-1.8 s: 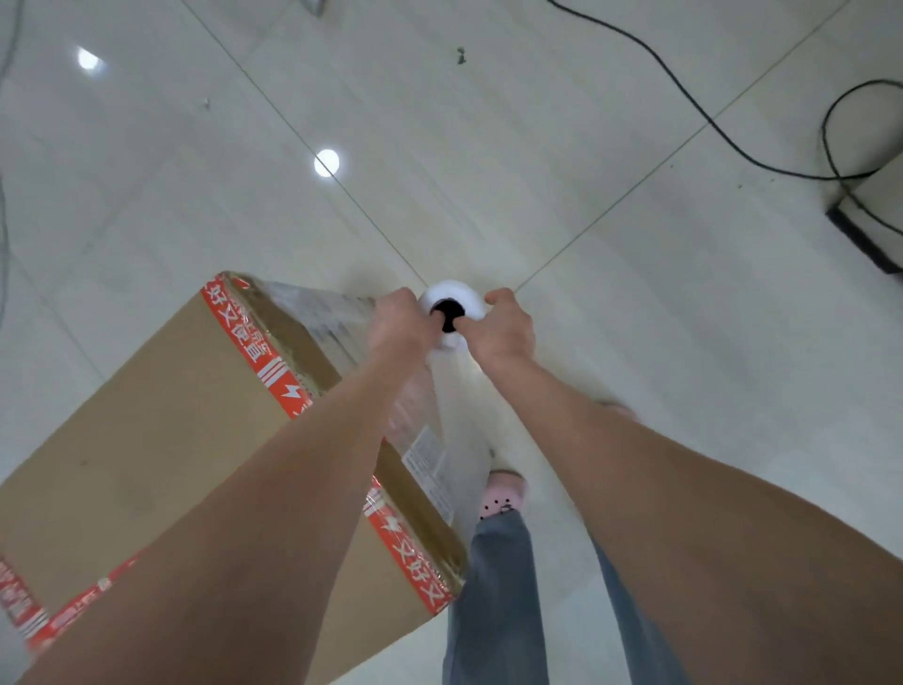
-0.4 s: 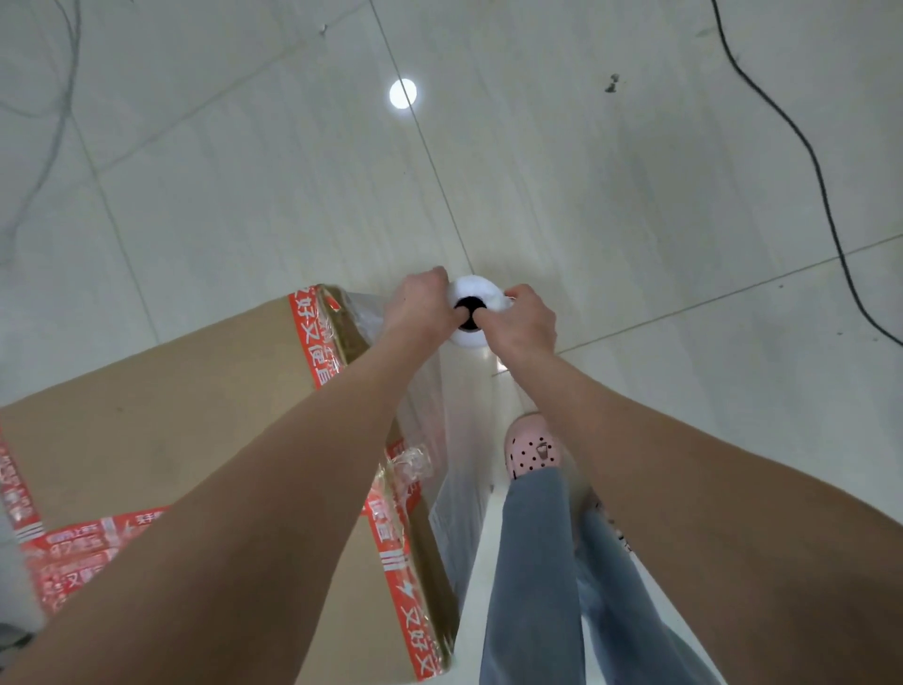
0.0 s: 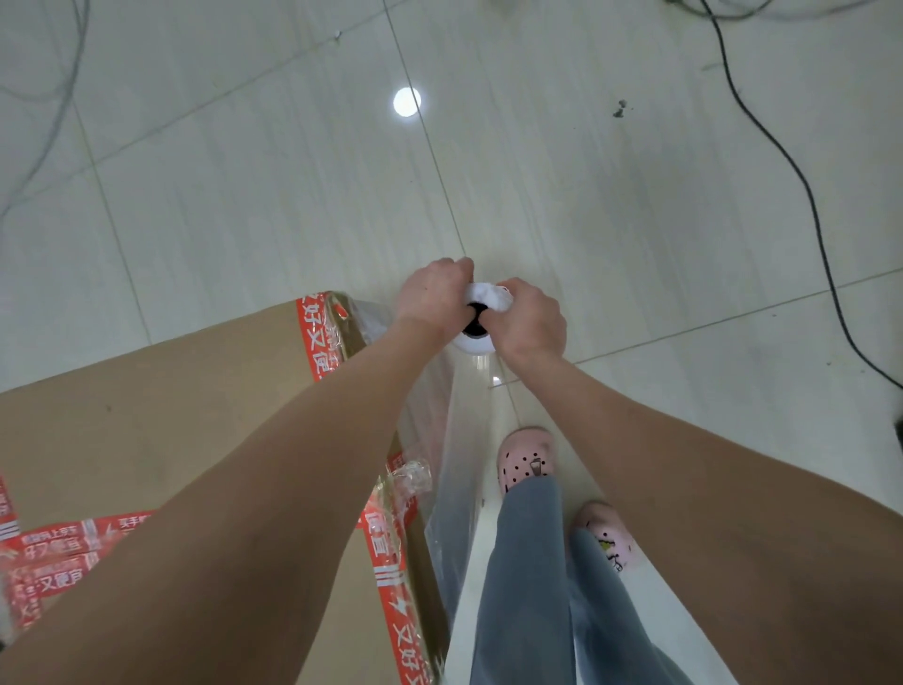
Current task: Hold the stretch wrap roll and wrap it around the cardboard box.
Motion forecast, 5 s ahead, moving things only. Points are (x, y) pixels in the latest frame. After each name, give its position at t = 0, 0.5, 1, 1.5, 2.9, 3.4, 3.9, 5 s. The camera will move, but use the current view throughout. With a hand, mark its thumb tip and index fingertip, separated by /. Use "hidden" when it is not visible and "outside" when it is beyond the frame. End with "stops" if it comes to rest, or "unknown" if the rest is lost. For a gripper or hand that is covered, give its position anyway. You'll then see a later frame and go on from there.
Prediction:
stretch wrap roll: (477, 319) (438, 288) (424, 298) (386, 258) (307, 224) (280, 224) (239, 227) (183, 216)
left hand: (461, 299)/(457, 285) (415, 281)/(406, 271) (420, 267)/(424, 258) (370, 247)/(363, 243) (294, 228)/(277, 234) (262, 223)/(263, 217) (224, 230)/(214, 231) (160, 228)/(155, 226)
right hand: (494, 313)/(494, 304) (457, 281)/(459, 264) (432, 286)/(451, 277) (394, 239)/(393, 224) (303, 215)/(332, 198) (282, 200)/(278, 205) (239, 216)/(249, 213) (169, 193)/(168, 202)

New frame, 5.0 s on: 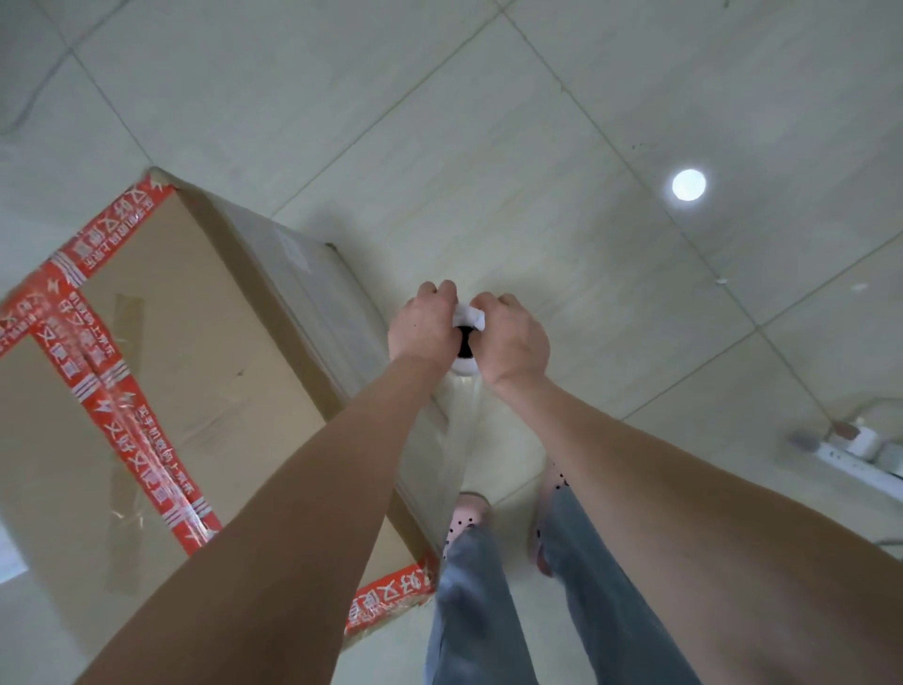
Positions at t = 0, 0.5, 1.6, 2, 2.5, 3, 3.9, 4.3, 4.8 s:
stretch wrap roll: (466, 340) (438, 313) (372, 267) (357, 262) (334, 236) (330, 227) (305, 189) (273, 166) (259, 161)
left hand: (444, 321)/(445, 302) (416, 305)/(409, 280) (357, 256)/(352, 247) (338, 257)/(325, 243) (319, 230)/(311, 224) (308, 208)/(308, 193) (280, 170)/(281, 160) (251, 160)/(243, 159) (236, 140)/(239, 133)
right hand: (483, 325)/(474, 312) (445, 308)/(453, 285) (384, 248)/(377, 236) (375, 248)/(376, 230) (335, 218)/(320, 205) (333, 207)/(336, 199) (300, 162)/(308, 163) (274, 144)/(262, 133) (258, 127)/(261, 131)

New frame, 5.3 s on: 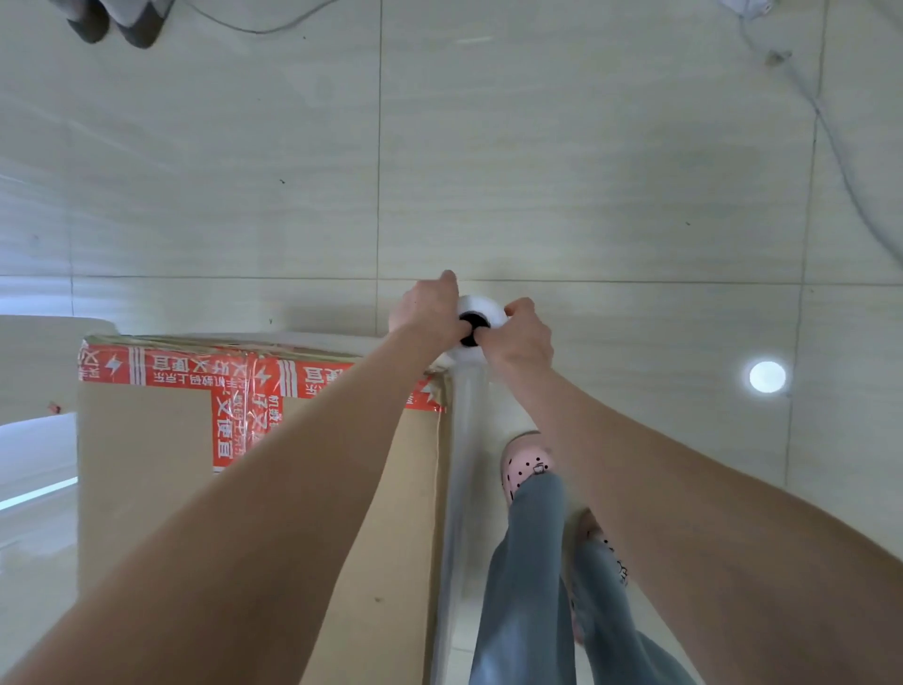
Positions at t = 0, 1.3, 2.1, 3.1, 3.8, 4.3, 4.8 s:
stretch wrap roll: (473, 329) (397, 287) (402, 258) (324, 251) (278, 245) (240, 242) (232, 241)
left hand: (457, 320)/(447, 299) (378, 283)/(363, 279) (384, 259)/(382, 236) (300, 245)/(295, 239) (259, 247)/(255, 234) (224, 253)/(218, 262) (206, 246)/(203, 236)
right hand: (479, 329)/(501, 317) (411, 272)/(417, 247) (403, 254)/(412, 242) (321, 225)/(316, 222) (277, 234)/(279, 226) (235, 223)/(233, 205) (231, 236)/(244, 226)

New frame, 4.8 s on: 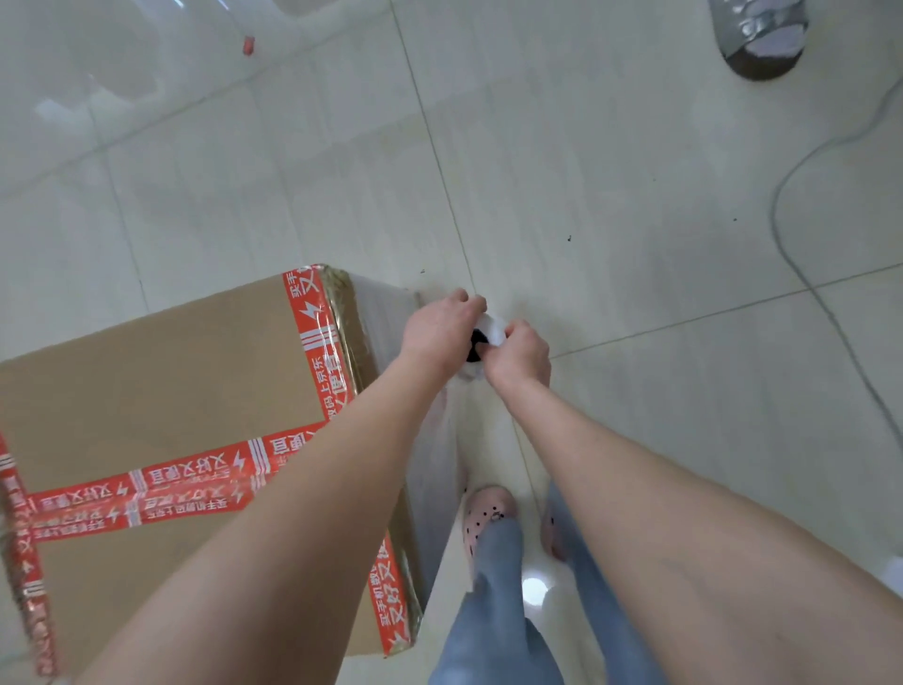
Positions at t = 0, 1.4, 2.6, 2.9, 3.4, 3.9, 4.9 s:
stretch wrap roll: (477, 345) (408, 241) (333, 214) (324, 208) (304, 204) (248, 211) (193, 226)
left hand: (463, 329)/(473, 308) (386, 231)/(378, 223) (319, 216)/(305, 221) (300, 202)/(299, 196) (280, 205)/(276, 193) (232, 219)/(226, 233) (188, 233)/(175, 231)
right hand: (482, 343)/(497, 342) (416, 229)/(438, 208) (340, 198)/(347, 186) (327, 186)/(321, 185) (301, 195)/(307, 181) (243, 202)/(267, 187) (190, 213)/(192, 204)

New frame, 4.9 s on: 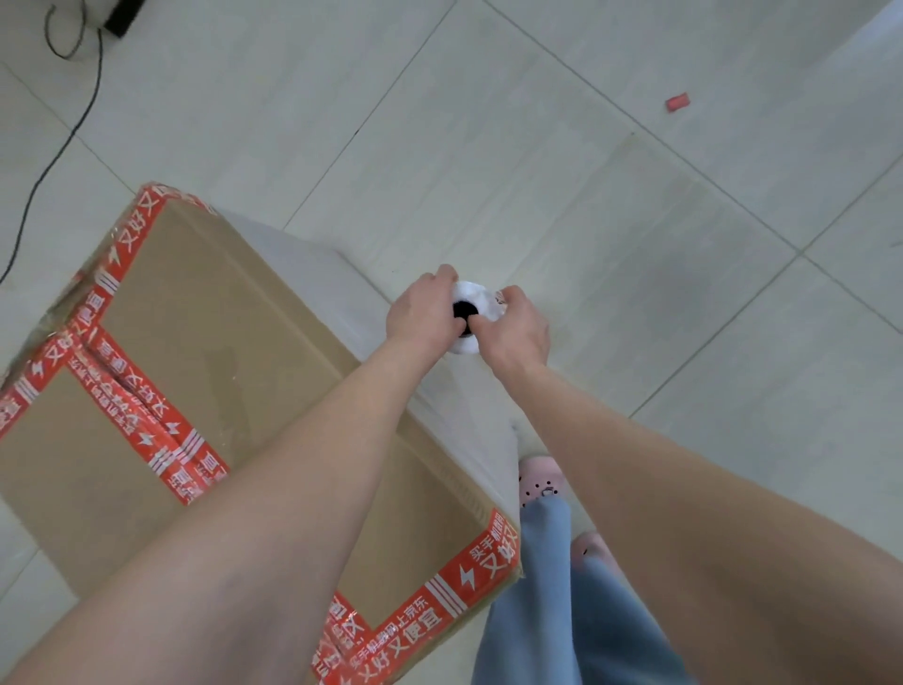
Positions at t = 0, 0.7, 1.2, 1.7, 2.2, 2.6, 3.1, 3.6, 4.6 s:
stretch wrap roll: (466, 318) (419, 276) (403, 258) (362, 250) (347, 236) (311, 192) (295, 180) (279, 175) (210, 162)
left hand: (454, 313)/(447, 284) (400, 276)/(389, 276) (378, 245)/(378, 240) (345, 252)/(328, 253) (332, 205)/(339, 197) (292, 194)/(277, 200) (270, 168)/(269, 162) (260, 145)/(262, 140) (187, 158)/(194, 158)
right hand: (479, 318)/(489, 309) (427, 265)/(441, 244) (412, 237)/(407, 226) (366, 238)/(382, 227) (350, 220)/(358, 211) (307, 188)/(343, 181) (305, 163)/(303, 153) (269, 160)/(277, 150) (203, 146)/(211, 140)

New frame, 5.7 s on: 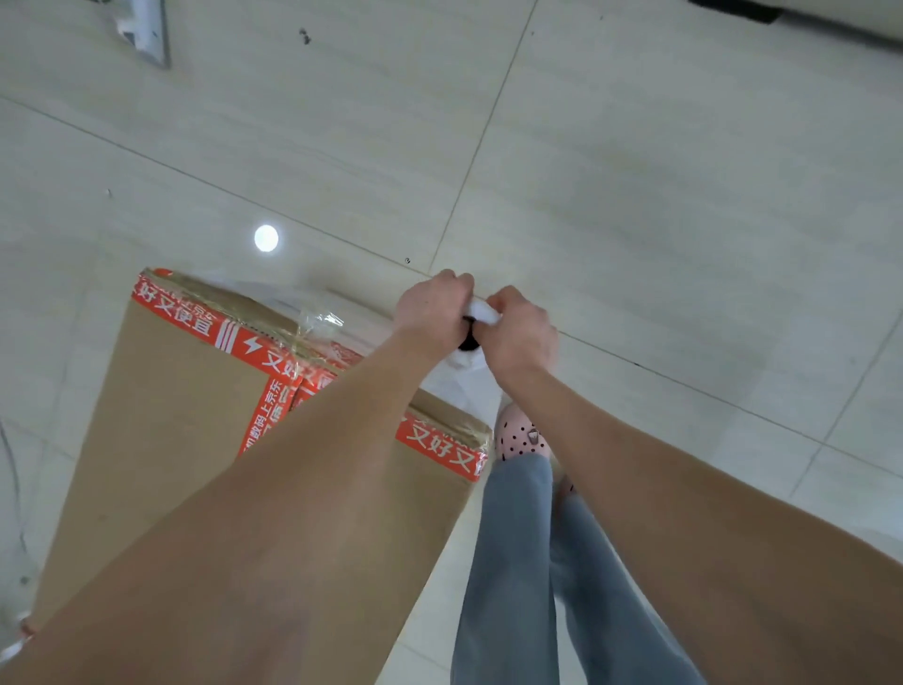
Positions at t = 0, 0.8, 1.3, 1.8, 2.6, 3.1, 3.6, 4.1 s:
stretch wrap roll: (470, 332) (433, 275) (397, 267) (353, 231) (328, 225) (259, 224) (245, 221) (219, 238)
left hand: (456, 308)/(456, 297) (412, 261)/(404, 253) (383, 255)/(390, 228) (336, 233)/(319, 236) (307, 213)/(309, 203) (243, 227)/(225, 229) (216, 218)/(216, 213) (200, 231)/(196, 216)
right hand: (488, 319)/(490, 302) (443, 260)/(444, 233) (402, 259)/(411, 246) (358, 225)/(376, 202) (324, 215)/(329, 208) (249, 216)/(294, 200) (241, 208)/(249, 195) (213, 231)/(221, 219)

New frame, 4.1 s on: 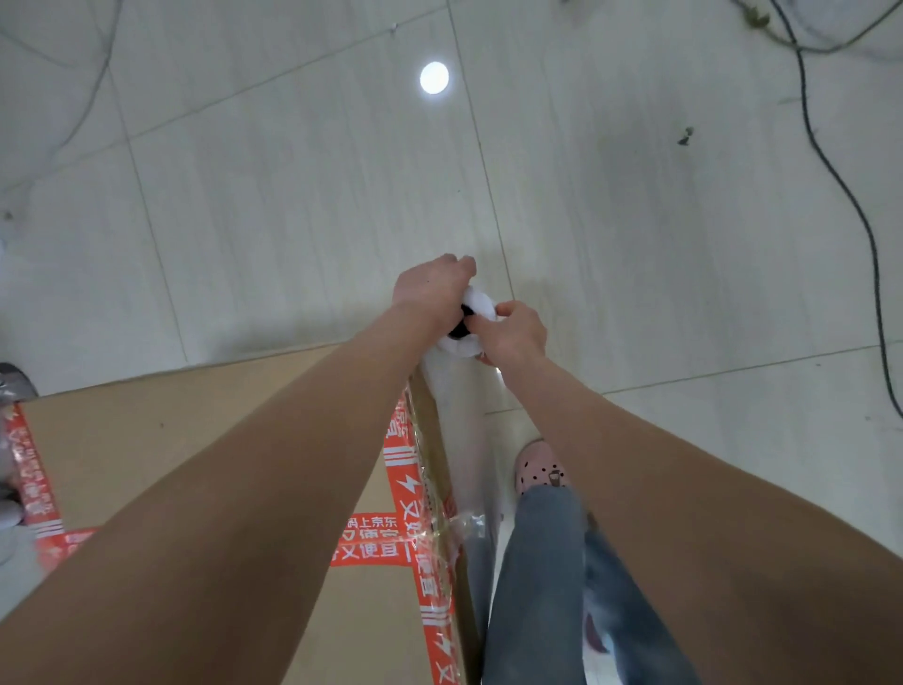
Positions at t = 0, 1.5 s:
stretch wrap roll: (463, 322) (382, 260)
left hand: (456, 303)/(464, 271) (361, 252)/(354, 247)
right hand: (466, 315)/(482, 316) (389, 243)/(387, 233)

